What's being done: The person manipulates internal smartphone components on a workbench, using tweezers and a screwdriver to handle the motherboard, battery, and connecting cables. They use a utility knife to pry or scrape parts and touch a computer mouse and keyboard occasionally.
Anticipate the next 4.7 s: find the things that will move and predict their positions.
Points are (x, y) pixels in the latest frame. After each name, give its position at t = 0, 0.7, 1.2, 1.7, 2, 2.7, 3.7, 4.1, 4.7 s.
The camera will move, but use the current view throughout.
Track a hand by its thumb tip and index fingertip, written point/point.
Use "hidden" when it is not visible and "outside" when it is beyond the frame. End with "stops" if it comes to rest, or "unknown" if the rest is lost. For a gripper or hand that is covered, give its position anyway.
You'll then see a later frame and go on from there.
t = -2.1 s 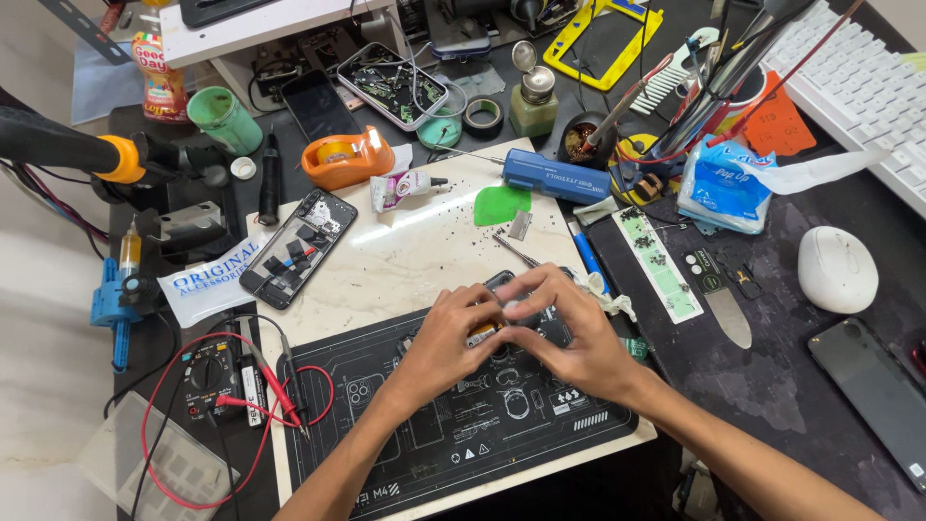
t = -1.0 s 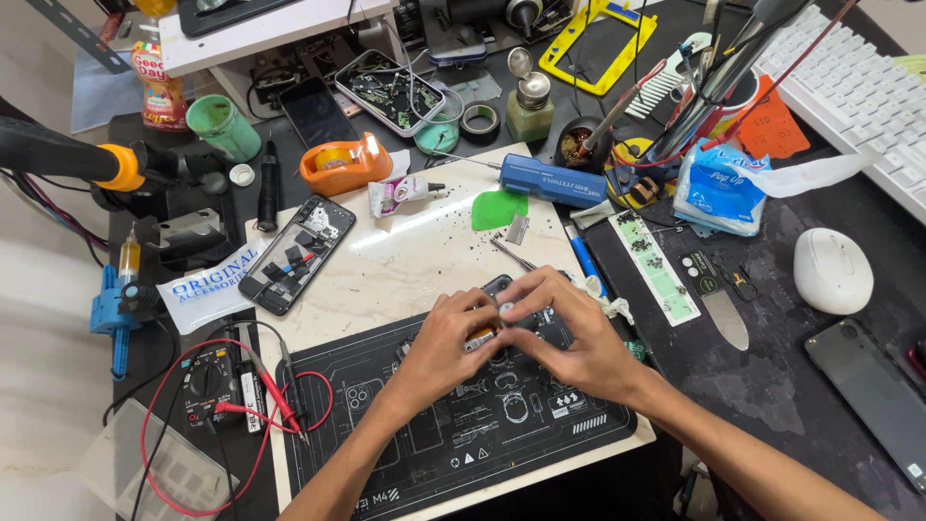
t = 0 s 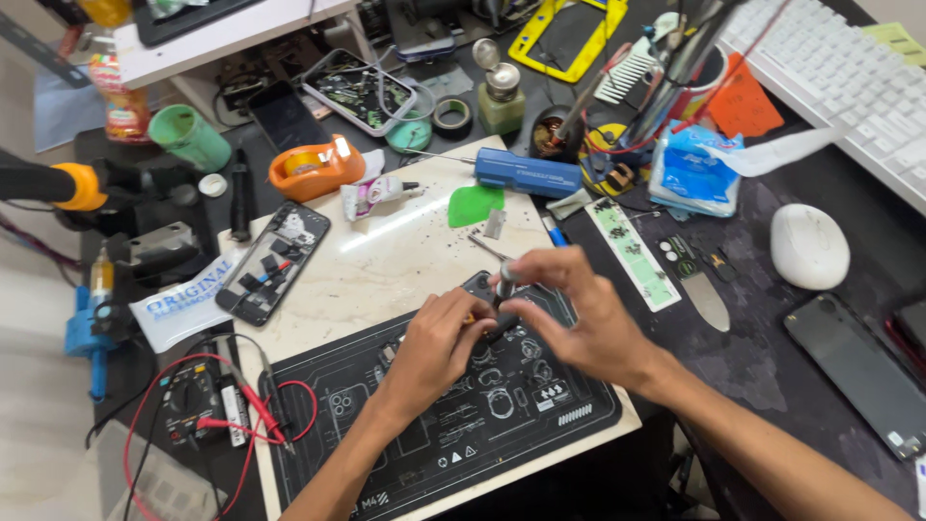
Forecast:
opened smartphone with orange flex cable: (460, 327) (439, 330) (439, 330) (439, 330) (465, 323) (462, 328) (465, 324) (468, 334) (518, 329)
black precision screwdriver: (505, 285) (750, 277) (735, 278) (729, 282) hidden hidden hidden (729, 280) (729, 280)
black motherboard cover: (482, 287) (480, 290) (478, 292) (478, 292) (497, 300) (495, 302) (471, 263) (474, 274) (538, 274)
left hand: (490, 326)/(485, 316) (586, 303)/(574, 291) (664, 285)/(655, 274) (592, 295)/(584, 266) (507, 344)/(477, 270) (492, 348)/(464, 300) (468, 297)/(480, 261) (477, 300)/(488, 263) (547, 293)/(556, 263)
right hand: (507, 307)/(520, 260) (732, 277)/(731, 228) (718, 282)/(731, 238) (693, 270)/(726, 231) (636, 270)/(653, 240) (615, 274)/(632, 245) (623, 238)/(648, 241) (749, 176)/(740, 168) (678, 96)/(692, 72)

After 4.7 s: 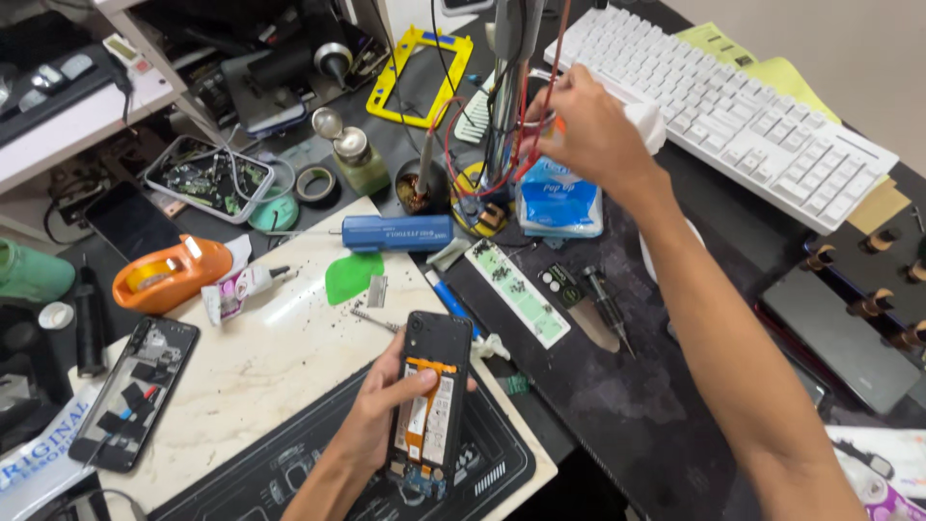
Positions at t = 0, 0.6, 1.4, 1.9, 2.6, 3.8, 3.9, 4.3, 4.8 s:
opened smartphone with orange flex cable: (428, 402) (448, 403) (453, 407) (454, 409) (453, 407) stops
red cylindrical can holding tools: (537, 123) (541, 128) (596, 148) (593, 141) (594, 150) (645, 141) (654, 140) (626, 152) (628, 148)
black motherboard cover: (438, 337) (459, 341) (466, 343) (467, 344) (465, 342) (457, 341) stops
left hand: (436, 372)/(447, 329) (447, 382)/(462, 335) (453, 393)/(465, 338) (453, 392)/(464, 339) (453, 388)/(463, 336) (446, 384)/(455, 332) (445, 386)/(455, 331) (446, 388)/(458, 336) (441, 391)/(447, 330)
right hand: (526, 141)/(533, 117) (536, 124)/(531, 112) (599, 148)/(617, 130) (614, 151)/(613, 129) (617, 172)/(604, 162) (642, 123)/(665, 109) (651, 129)/(670, 114) (621, 148)/(640, 133) (708, 95)/(695, 108)

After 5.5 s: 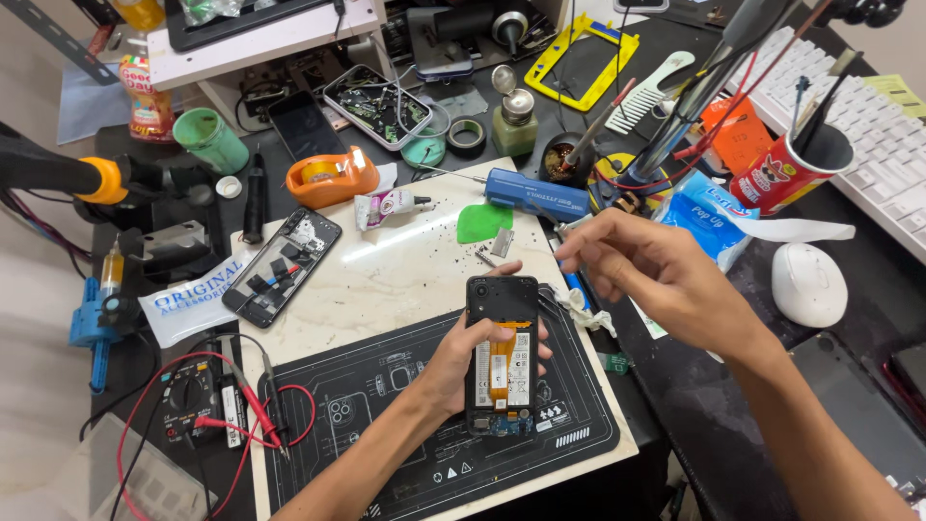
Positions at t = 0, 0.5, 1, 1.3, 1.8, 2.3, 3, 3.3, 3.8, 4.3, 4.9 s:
opened smartphone with orange flex cable: (502, 356) (491, 373) (479, 359) (477, 363) (486, 367) (489, 370) (490, 372) (491, 372) (491, 373) (481, 370) (483, 367)
silver craft knife: (615, 249) (604, 261) (583, 253) (574, 284) (549, 320) (535, 327) (525, 333) (518, 337) (511, 384) (485, 428) (516, 409)
black motherboard cover: (502, 298) (488, 313) (476, 300) stops
left hand: (505, 337)/(517, 271) (493, 349)/(516, 289) (460, 300)/(495, 276) (427, 285)/(492, 280) (433, 290)/(498, 284) (439, 293)/(501, 289) (439, 294)/(500, 289) (438, 293)/(500, 290) (435, 299)/(494, 293) (431, 295)/(488, 289) (433, 288)/(493, 284)
right hand: (593, 252)/(569, 251) (571, 283)/(550, 280) (545, 278)/(535, 274) (522, 317)/(519, 302) (505, 338)/(497, 320) (498, 342)/(490, 326) (500, 345)/(484, 332) (491, 347)/(481, 332) (493, 376)/(477, 349) (476, 392)/(467, 368) (497, 371)/(476, 357)

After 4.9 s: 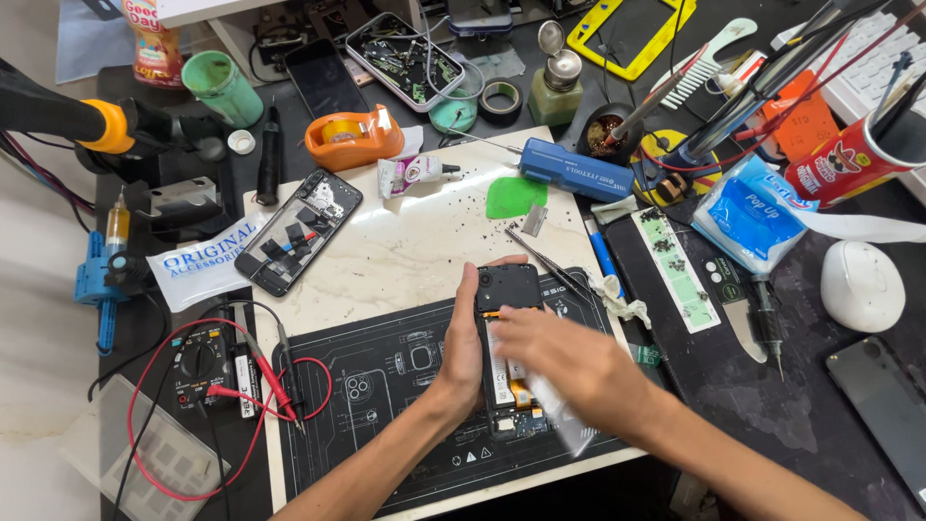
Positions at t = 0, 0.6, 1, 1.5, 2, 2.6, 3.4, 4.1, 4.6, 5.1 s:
silver craft knife: (550, 402) (602, 287) (592, 299) (584, 311) (582, 311) (535, 408) (650, 256) (631, 281) (628, 279) (613, 297)
left hand: (463, 268)/(524, 266) (465, 268)/(530, 265) (466, 269)/(530, 264) (466, 269)/(530, 264) (465, 270)/(530, 266) (455, 269)/(515, 263) (464, 264)/(527, 259) (477, 271)/(539, 266) (506, 280)/(535, 266) (513, 281)/(537, 267)
right hand: (530, 361)/(509, 345) (560, 313)/(555, 296) (554, 321)/(555, 299) (557, 326)/(543, 303) (559, 325)/(544, 303) (535, 369)/(527, 350) (591, 289)/(593, 269) (569, 298)/(584, 284) (566, 294)/(578, 283) (563, 300)/(576, 291)

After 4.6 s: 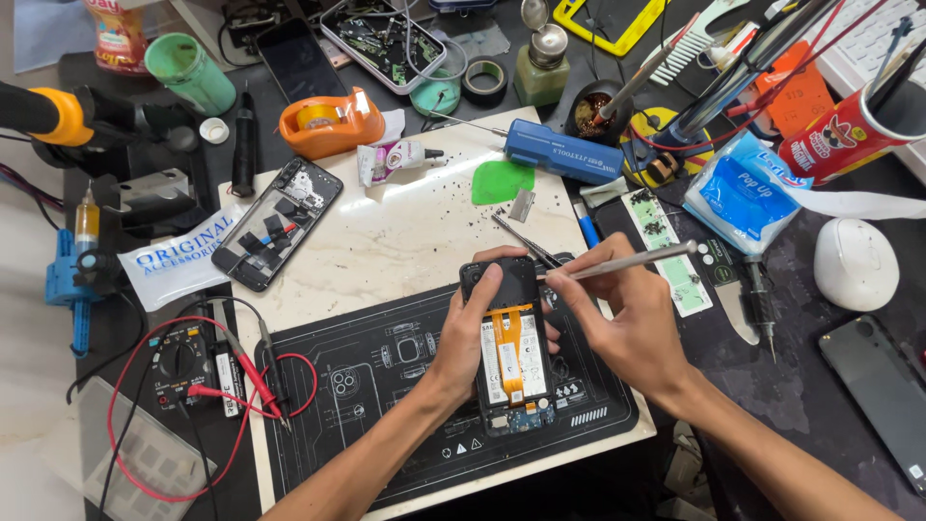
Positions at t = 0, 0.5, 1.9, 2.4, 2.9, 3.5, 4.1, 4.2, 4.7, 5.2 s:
opened smartphone with orange flex cable: (509, 346) (509, 344) (481, 335) (508, 352) (510, 353) (515, 354) (524, 345) (539, 348) (729, 412) (718, 407)
silver craft knife: (618, 263) (604, 282) (562, 239) (569, 221) stops
black motherboard cover: (505, 281) (505, 280) (476, 270) (516, 289) (525, 288) (627, 231) (664, 302) (768, 296) (876, 341) hidden
white computer mouse: (855, 265) (855, 265) (855, 265) (855, 265) (855, 265) (855, 265) (855, 265) (855, 265) (855, 265) (871, 249)
left hand: (493, 269)/(523, 252) (500, 269)/(526, 254) (451, 254)/(496, 237) (477, 260)/(541, 266) (477, 260)/(542, 273) (485, 259)/(555, 267) (503, 249)/(568, 268) (525, 251)/(587, 274) (774, 314)/(819, 374) (762, 307)/(806, 364)
right hand: (556, 282)/(568, 271) (552, 288)/(566, 279) (590, 282)/(594, 263) (546, 327)/(537, 262) (556, 328)/(539, 258) (667, 214)/(672, 212) (663, 302)/(639, 271) (777, 306)/(742, 260) (909, 338)/(912, 317) (890, 294)/outside

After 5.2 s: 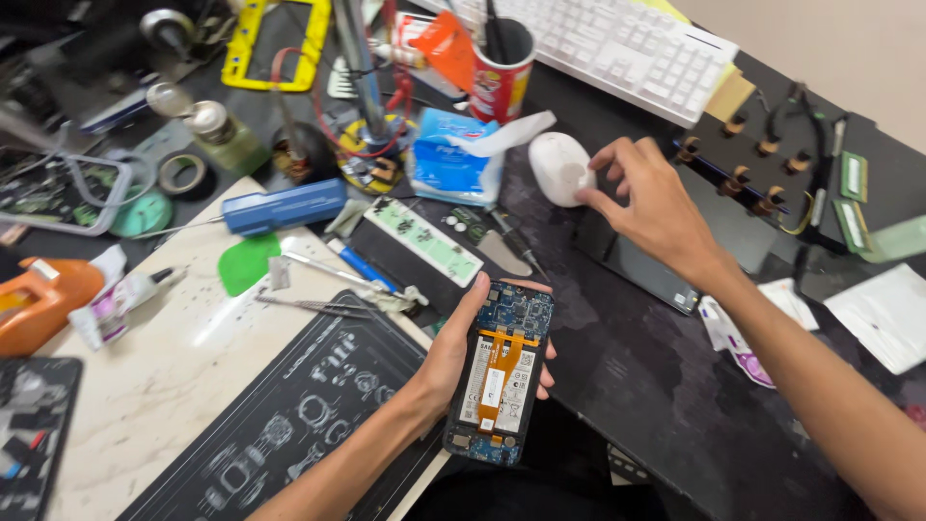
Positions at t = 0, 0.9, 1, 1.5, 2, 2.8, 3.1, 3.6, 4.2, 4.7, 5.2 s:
opened smartphone with orange flex cable: (499, 373) (399, 399) (399, 398) (403, 392) (404, 387) (401, 395) stops
white computer mouse: (561, 168) (552, 180) (554, 179) (566, 178) (566, 180) (556, 183) stops
left hand: (479, 275)/(545, 293) (347, 319)/(426, 310) (346, 316)/(425, 308) (345, 311)/(426, 311) (345, 307)/(421, 311) (339, 313)/(417, 314) (335, 317)/(419, 314) (332, 319)/(420, 310) stops
right hand: (577, 201)/(598, 165) (538, 202)/(554, 172) (539, 202)/(553, 173) (549, 199)/(561, 174) (551, 199)/(561, 177) (539, 205)/(554, 179) (536, 212)/(549, 178) (536, 213)/(551, 180) (535, 210)/(549, 174) (544, 200)/(558, 165) (543, 205)/(555, 164)

